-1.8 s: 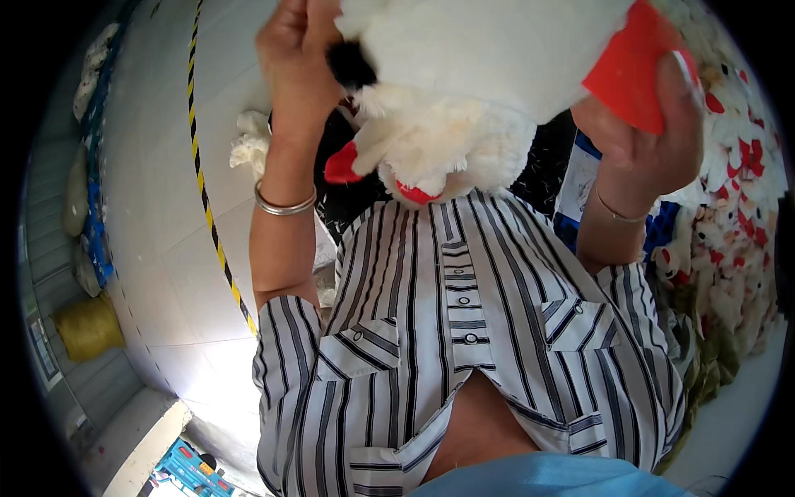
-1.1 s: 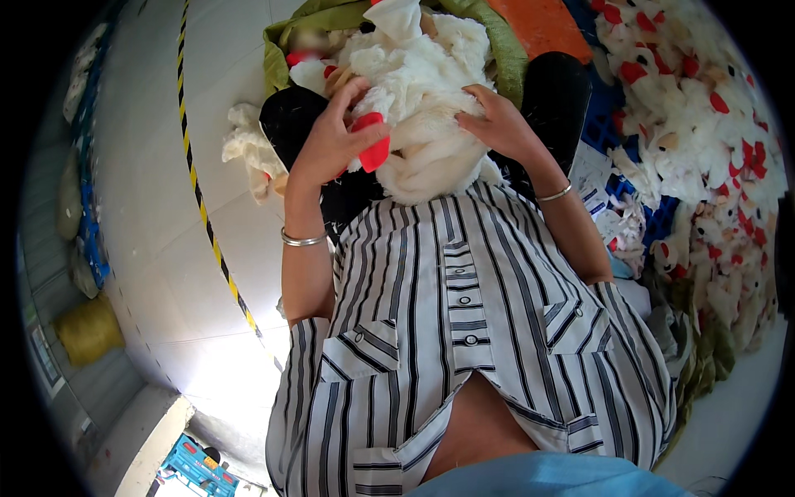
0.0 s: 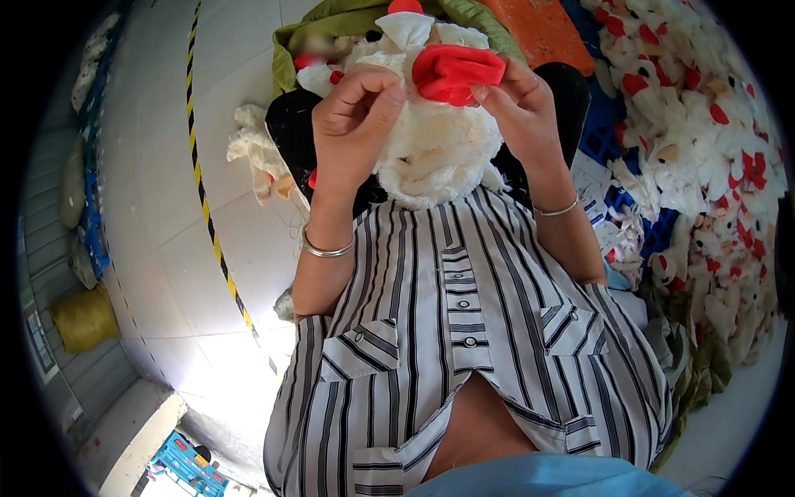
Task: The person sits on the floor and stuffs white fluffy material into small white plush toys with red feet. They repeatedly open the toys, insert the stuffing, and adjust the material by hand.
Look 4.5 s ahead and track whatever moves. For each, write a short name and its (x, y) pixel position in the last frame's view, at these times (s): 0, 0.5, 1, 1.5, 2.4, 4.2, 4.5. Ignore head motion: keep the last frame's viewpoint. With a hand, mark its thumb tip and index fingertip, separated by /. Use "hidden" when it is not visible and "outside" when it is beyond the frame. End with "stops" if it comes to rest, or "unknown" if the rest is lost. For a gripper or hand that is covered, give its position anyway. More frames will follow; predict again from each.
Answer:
left hand: (403, 90)/(402, 86) (430, 83)/(435, 77) (449, 80)/(448, 69) (444, 87)/(445, 81) (428, 87)/(416, 78) (389, 108)/(387, 95) (406, 117)/(404, 102)
right hand: (472, 86)/(464, 65) (486, 80)/(503, 80) (451, 94)/(463, 85) (470, 71)/(463, 71) (493, 95)/(505, 83) (430, 115)/(438, 95) (422, 122)/(437, 107)

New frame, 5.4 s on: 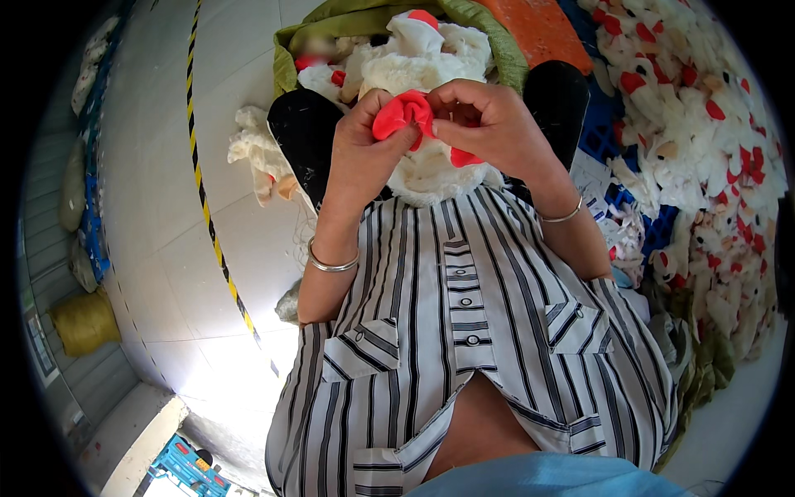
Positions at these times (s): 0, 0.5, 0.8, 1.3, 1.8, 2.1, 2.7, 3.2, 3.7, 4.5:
white plush lamb skin with red feet: (429, 112) (437, 117) (460, 96) (423, 92) (429, 93) (426, 106) (430, 101) (428, 117) (419, 108) hidden
left hand: (417, 122)/(407, 123) (339, 118)/(341, 95) (149, 98)/(156, 77) (393, 116)/(389, 107) (390, 104)/(385, 95) (385, 142)/(392, 136) (340, 156)/(347, 162) (371, 175)/(365, 166) (368, 131)/(366, 120) (375, 161)/(392, 159)
right hand: (438, 121)/(434, 113) (516, 69)/(515, 65) (690, 24)/(686, 13) (478, 90)/(481, 107) (499, 107)/(489, 97) (513, 120)/(506, 118) (524, 98)/(514, 111) (509, 110)/(519, 121) (497, 101)/(499, 116) (626, 34)/(618, 22)

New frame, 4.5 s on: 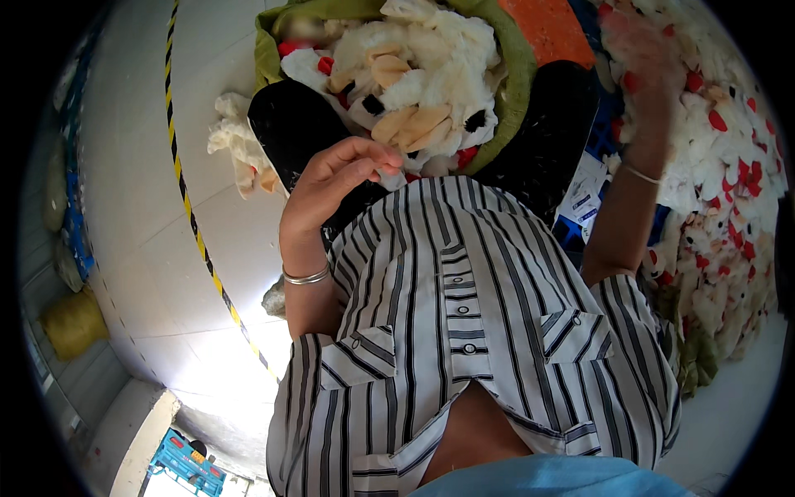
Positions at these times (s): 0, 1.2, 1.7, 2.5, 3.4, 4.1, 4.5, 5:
white plush lamb skin with red feet: (429, 87) (412, 164) (518, 86) (448, 137) (446, 141) (426, 114) (416, 114) (423, 122)
left hand: (367, 160)/(384, 157) (357, 168)/(318, 66) (350, 97)/(329, 62) (308, 160)/(316, 153) (438, 125)/(441, 135) (421, 106)/(436, 97) (370, 93)/(392, 81) (411, 125)/(422, 97)
right hand: (635, 42)/(627, 28) (636, 185)/(590, 41) (681, 21)/outside (558, 90)/(542, 91) (476, 121)/(482, 116) (424, 171)/(452, 166) (488, 119)/(481, 127) (469, 131)/(448, 127)

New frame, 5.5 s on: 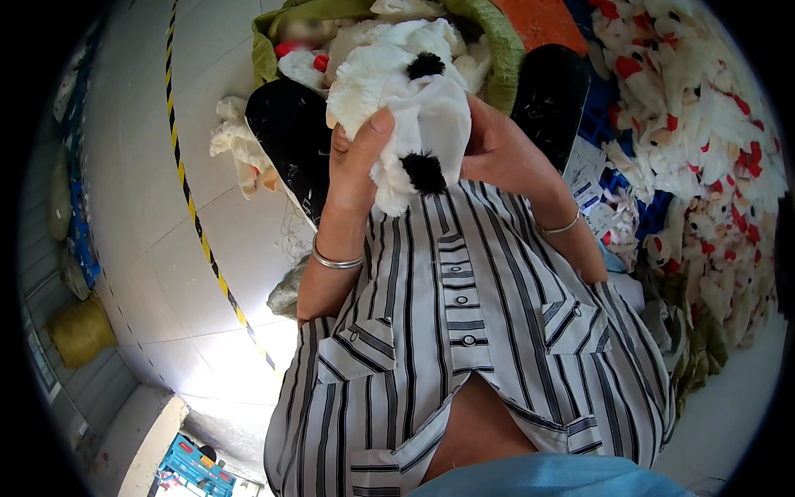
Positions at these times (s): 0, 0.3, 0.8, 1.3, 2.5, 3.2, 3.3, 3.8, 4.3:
white plush lamb skin with red feet: (400, 106) (406, 110) (405, 114) (435, 107) (418, 86) (411, 90) (410, 92) (414, 87) (410, 79)
left hand: (383, 116)/(391, 81) (398, 135)/(404, 87) (398, 148)/(406, 93) (395, 119)/(399, 101) (379, 70)/(375, 58) (469, 64)/(472, 55) (460, 59)/(465, 55) (429, 63)/(440, 66) (452, 71)/(457, 68)
right hand: (435, 155)/(424, 97) (442, 171)/(426, 100) (444, 179)/(427, 103) (543, 123)/(538, 106) (527, 83)/(529, 70) (497, 71)/(495, 53) (491, 83)/(493, 64) (508, 65)/(520, 70) (459, 75)/(457, 80)

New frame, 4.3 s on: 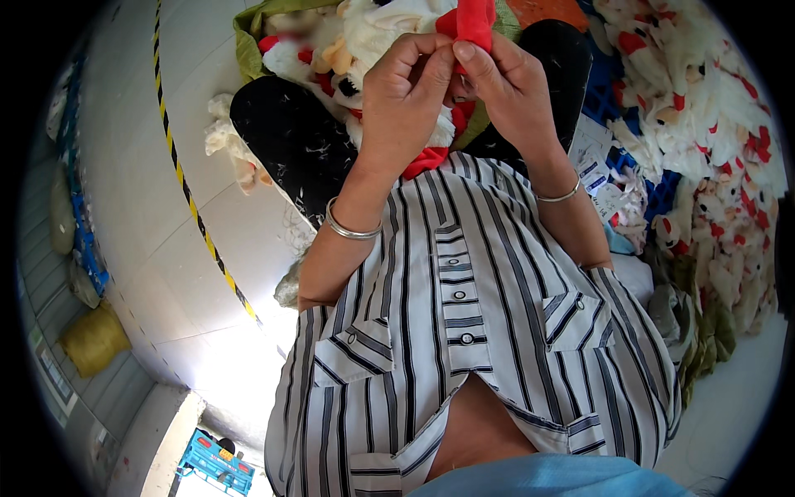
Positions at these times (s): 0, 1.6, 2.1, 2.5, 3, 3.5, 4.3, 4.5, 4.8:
white plush lamb skin with red feet: (404, 62) hidden (357, 34) (383, 101) (370, 76) (367, 75) (394, 83) (395, 91) (400, 104)
left hand: (450, 51)/(455, 48) (471, 149)/(439, 108) (162, 166)/(169, 134) unknown

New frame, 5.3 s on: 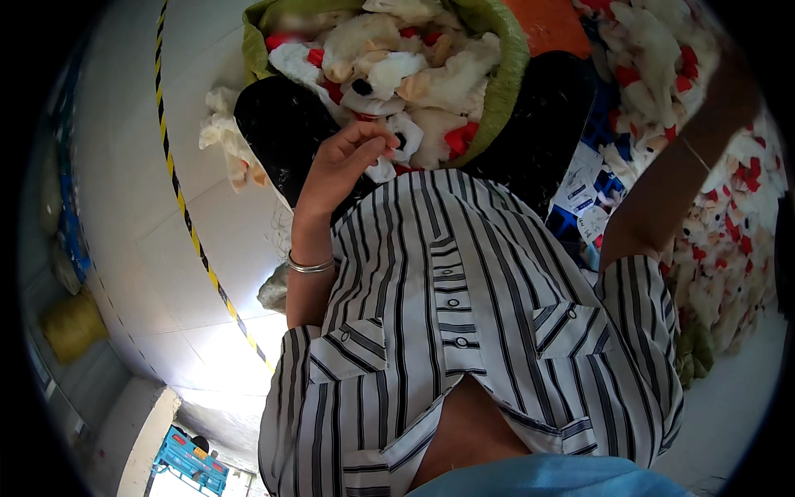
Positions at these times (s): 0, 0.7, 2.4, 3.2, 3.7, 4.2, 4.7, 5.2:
white plush lamb skin with red feet: (450, 81) (450, 80) (438, 148) (423, 142) (424, 130) (408, 147) (429, 161) (417, 160)
left hand: (381, 144)/(392, 139) (389, 125)/(401, 113) (416, 184)/(410, 130) (230, 152)/(215, 137) (245, 192)/(236, 198) (298, 145)/(302, 138) (420, 117)/(418, 133) (398, 99)/(411, 112)
right hand: outside (491, 62)/(488, 34) (452, 100)/(440, 82) (610, 59)/(595, 40) (623, 72)/(611, 51) (516, 104)/(510, 86) (456, 124)/(458, 108) (426, 144)/(430, 131)

